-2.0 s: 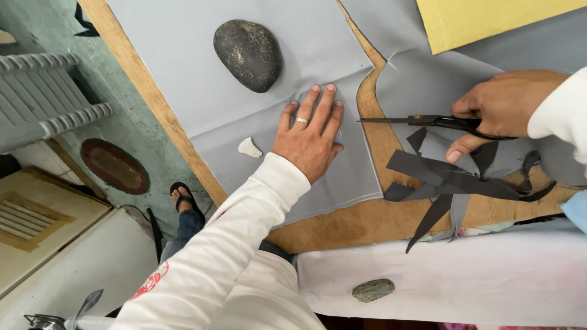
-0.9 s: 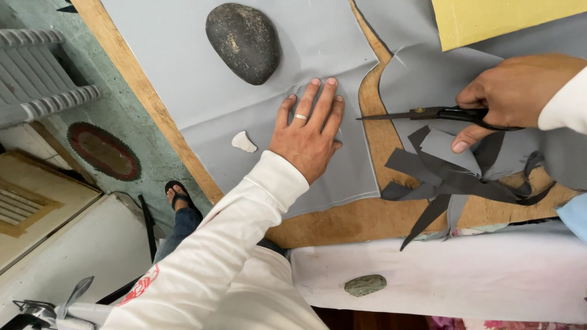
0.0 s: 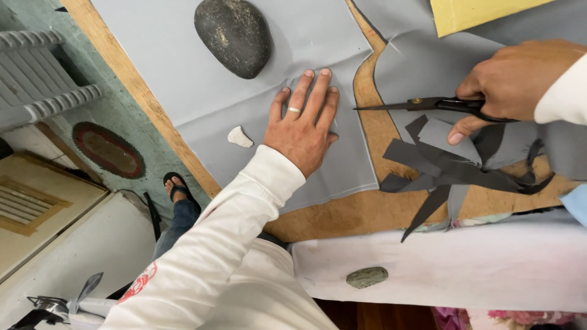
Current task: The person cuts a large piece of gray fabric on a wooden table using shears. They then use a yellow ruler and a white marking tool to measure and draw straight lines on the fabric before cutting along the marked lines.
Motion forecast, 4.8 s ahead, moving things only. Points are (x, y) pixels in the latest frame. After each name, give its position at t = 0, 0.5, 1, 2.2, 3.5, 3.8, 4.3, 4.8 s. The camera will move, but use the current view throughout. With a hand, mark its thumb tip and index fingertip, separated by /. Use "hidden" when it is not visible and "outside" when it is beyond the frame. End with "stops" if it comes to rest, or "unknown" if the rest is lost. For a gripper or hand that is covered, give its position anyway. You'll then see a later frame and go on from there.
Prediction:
black shears: (431, 104) (473, 129) (448, 164) (446, 153) stops
white tailor's chalk: (239, 138) (239, 138) (239, 138) (239, 138) (239, 138) (241, 132) (187, 223) (143, 260)
yellow ruler: hidden hidden outside outside outside outside (257, 188) (195, 243)
left hand: (331, 134)/(331, 91) (334, 124)/(346, 89) (342, 92)/(358, 88) (356, 107)/(356, 105) outside outside (213, 203)/(221, 195) (251, 173)/(255, 169)
right hand: (447, 139)/(499, 112) (453, 176)/(494, 183) (415, 187)/(455, 208) (361, 118)/(363, 119) (251, 156)/(261, 147) (234, 127)/(245, 136) (180, 216)/(191, 212) (147, 254)/(148, 254)

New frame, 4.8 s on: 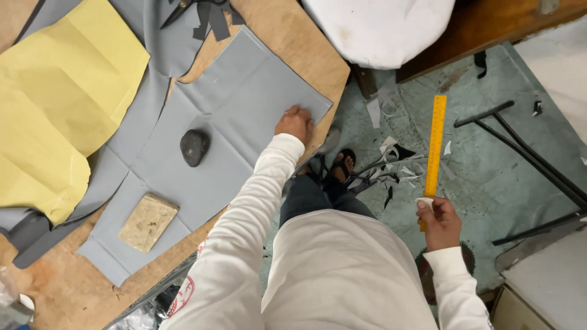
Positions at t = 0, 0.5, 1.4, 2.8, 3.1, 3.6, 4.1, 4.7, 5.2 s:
white tailor's chalk: (425, 203) (422, 201) (421, 206) (391, 203) (344, 186) (279, 165) (310, 144) (311, 100) (307, 102)
yellow ruler: (434, 160) (425, 158) (418, 163) (397, 161) (358, 147) (298, 122) stops
cut gray fabric panel: (216, 142) (216, 143) (217, 144) (208, 140) (216, 152) (193, 157) (206, 113) stops
left hand: (311, 123)/(307, 121) (311, 121)/(308, 120) (313, 117)/(312, 117) (274, 102)/(270, 95) (224, 96)/(216, 86) (259, 107)/(265, 91) (279, 120)/(299, 113) (284, 131)/(301, 97) (285, 132)/(302, 96)
right hand: (419, 199)/(427, 201) (417, 200)/(422, 199) (415, 204)/(419, 202) (387, 201)/(393, 198) (342, 186)/(349, 184) (275, 165)/(282, 163) (307, 143)/(313, 141) (314, 103)/(317, 101) (307, 105)/(310, 102)

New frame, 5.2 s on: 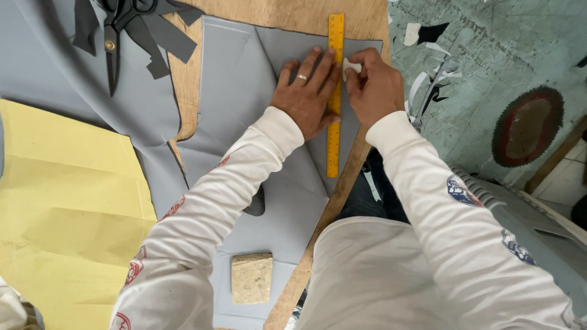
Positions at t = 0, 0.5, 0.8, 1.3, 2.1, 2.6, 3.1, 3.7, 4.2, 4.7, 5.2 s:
white tailor's chalk: (351, 68) (351, 59) (351, 79) (350, 76) (350, 119) (350, 125) (350, 126) (384, 122) (390, 90) (390, 124) (384, 84)
yellow ruler: (335, 95) (334, 96) (335, 99) (335, 115) (337, 139) (338, 149) (339, 149) (339, 121) (336, 99) (343, 82) (339, 103)
left hand: (337, 118)/(339, 64) (337, 121)/(338, 68) (337, 121)/(338, 70) (338, 137)/(338, 88) (341, 157)/(339, 114) (343, 166)/(338, 123) (345, 164)/(337, 124) (342, 140)/(337, 89) (337, 108)/(336, 66) (339, 96)/(321, 69) (340, 108)/(342, 75)
right hand: (351, 71)/(353, 65) (350, 61)/(350, 54) (352, 75)/(348, 70) (350, 75)/(350, 72) (347, 120)/(349, 117) (347, 126)/(348, 123) (346, 126)/(347, 124) (385, 122)/(384, 119) (378, 61)/(391, 73) (368, 114)/(373, 110) (377, 47)/(377, 48)

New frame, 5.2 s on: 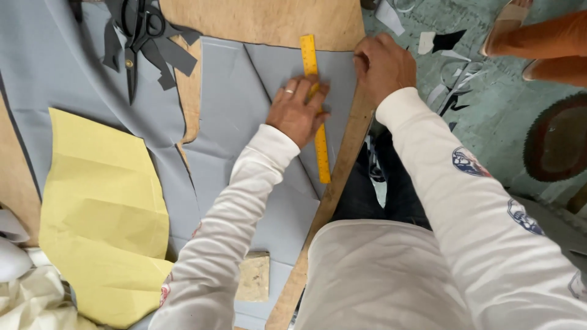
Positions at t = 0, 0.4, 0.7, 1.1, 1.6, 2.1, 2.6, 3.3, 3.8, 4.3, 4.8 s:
white tailor's chalk: (366, 92) (358, 61) (357, 61) (355, 60) (365, 80) (340, 88) (348, 87) (355, 87) (349, 79) (343, 71) (337, 63)
yellow ruler: (317, 109) (316, 109) (314, 109) (315, 107) (315, 130) (315, 130) (315, 108) stops
left hand: (327, 115)/(325, 84) (342, 83)/(324, 83) (323, 81)/(314, 89) (344, 91)/(325, 78) (303, 83)/(284, 98) (305, 82)/(291, 90) (319, 126)/(317, 71) (324, 120)/(318, 73) stops
right hand: (359, 58)/(359, 59) (338, 65)/(336, 67) (358, 61)/(359, 60) (335, 71)/(338, 67) (359, 79)/(357, 72) (341, 89)/(343, 85) (344, 89)/(348, 86) (351, 92)/(346, 85) (350, 92)/(344, 87) (352, 92)/(353, 94) (336, 60)/(335, 57)

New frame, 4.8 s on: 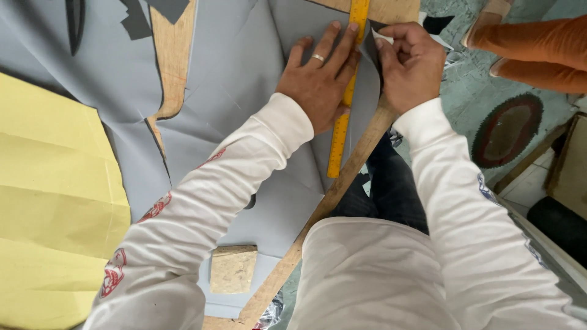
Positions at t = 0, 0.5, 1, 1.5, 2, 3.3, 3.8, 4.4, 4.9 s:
white tailor's chalk: (381, 38) (382, 57) (379, 91) (375, 97) (373, 106) (358, 132) (355, 144) (356, 168) (343, 227)
yellow ruler: (347, 90) (346, 101) (346, 112) (344, 116) (342, 133) (345, 170) (345, 175) (353, 183) (335, 183)
left hand: (346, 107)/(358, 47) (344, 115)/(356, 59) (347, 120)/(357, 63) (344, 131)/(354, 77) (344, 146)/(350, 98) (347, 167)/(346, 123) (344, 168)/(345, 126) (351, 174)/(343, 134) (376, 56)/(370, 19)
right hand: (379, 33)/(380, 30) (376, 57)/(375, 55) (378, 91)/(370, 90) (373, 104)/(372, 104) (370, 113)/(370, 115) (360, 121)/(360, 125) (358, 131)/(357, 138) (365, 165)/(360, 166) (344, 223)/(343, 223)

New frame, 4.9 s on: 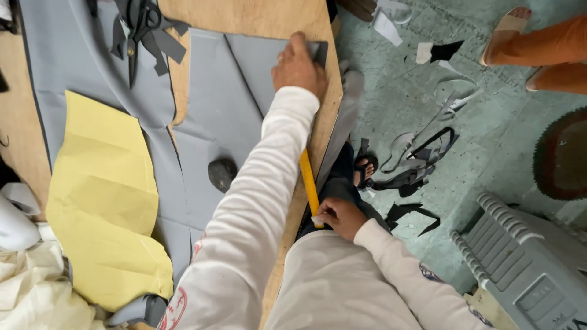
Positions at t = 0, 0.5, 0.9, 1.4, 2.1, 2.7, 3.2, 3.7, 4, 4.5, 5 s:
white tailor's chalk: (318, 220) (357, 221) (305, 159) (349, 89) (307, 60) (297, 59) (338, 45) (332, 54) (327, 45) (317, 46) (318, 58)
yellow ruler: (307, 177) (304, 183) (293, 85) (283, 88) (290, 86) (289, 85) (291, 87) (291, 88) stops
cut gray fabric panel: (234, 147) (242, 159) (232, 153) (238, 156) (238, 156) (238, 156) (238, 156) (238, 157) (239, 157) (239, 156) (246, 164)
left hand: (315, 65)/(301, 39) (217, 93)/(202, 77) (205, 75)/(194, 56) (291, 100)/(282, 64) (297, 104)/(289, 59) (297, 104)/(290, 57) (296, 105)/(291, 59) (297, 106)/(297, 62) (297, 102)/(316, 67) (301, 106)/(303, 68) (300, 107)/(296, 66)
right hand: (319, 215)/(319, 217) (357, 222)/(356, 221) (310, 155)/(309, 155) (345, 77)/(346, 76) (310, 55)/(311, 55) (298, 60)/(299, 54) (339, 33)/(341, 36) (323, 51)/(325, 49) (310, 53)/(313, 49) (296, 48)/(303, 50) (316, 55)/(319, 48)

